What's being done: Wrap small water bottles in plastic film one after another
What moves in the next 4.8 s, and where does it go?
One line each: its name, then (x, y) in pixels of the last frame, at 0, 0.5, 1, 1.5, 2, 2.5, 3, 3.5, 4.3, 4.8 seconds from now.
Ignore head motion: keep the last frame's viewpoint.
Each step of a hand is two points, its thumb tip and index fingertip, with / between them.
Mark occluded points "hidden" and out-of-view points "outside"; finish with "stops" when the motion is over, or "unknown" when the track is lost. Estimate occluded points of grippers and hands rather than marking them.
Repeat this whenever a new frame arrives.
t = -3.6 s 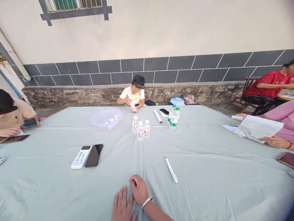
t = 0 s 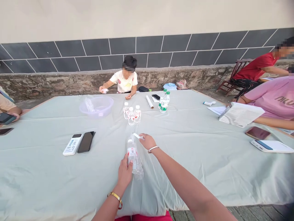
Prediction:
small clear water bottle with red-and-white label: (132, 156) (132, 156) (132, 156) (132, 157) (129, 158) (131, 158) (127, 157) (133, 155) (135, 154) (144, 151)
sheet of clear plastic film: (135, 158) (134, 158) (134, 159) (135, 158) (130, 157) (132, 159) (129, 156) (123, 156) (121, 163) (120, 174)
white pen-shaped tool: (139, 137) (162, 152) stops
left hand: (131, 160)/(127, 154) (132, 160)/(126, 154) (130, 160)/(124, 152) (130, 160)/(128, 151) (125, 160)/(124, 151) (127, 161)/(127, 152) (124, 152)/(121, 156) (120, 150)/(120, 157) (113, 167)/(114, 151) (103, 168)/(106, 170)
right hand: (141, 140)/(139, 138) (164, 157)/(162, 153) (141, 151)/(141, 146) (142, 148)/(140, 150) (139, 150)/(138, 153) (137, 152)/(137, 149) (144, 154)/(141, 153) (133, 153)/(133, 147) (136, 159)/(140, 145) (142, 153)/(142, 147)

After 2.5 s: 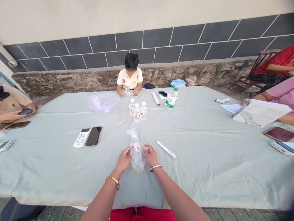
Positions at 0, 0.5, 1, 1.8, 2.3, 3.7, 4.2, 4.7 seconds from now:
small clear water bottle with red-and-white label: (136, 153) (132, 152) (138, 150) (140, 150) (149, 147) (146, 126) stops
sheet of clear plastic film: (137, 154) (134, 151) (128, 151) (126, 158) (126, 168) (116, 159) (126, 163) (138, 156)
left hand: (132, 156)/(132, 147) (129, 147)/(126, 151) (126, 145)/(126, 151) (119, 161)/(120, 146) (109, 162)/(112, 163) (108, 153)/(112, 155) (129, 164)/(126, 167) (129, 167)/(130, 155)
right hand: (143, 148)/(142, 145) (149, 150)/(146, 149) (138, 149)/(139, 143) (141, 155)/(145, 141) (148, 149)/(147, 143) (126, 172)/(127, 179) (130, 160)/(129, 162) (137, 155)/(137, 155)

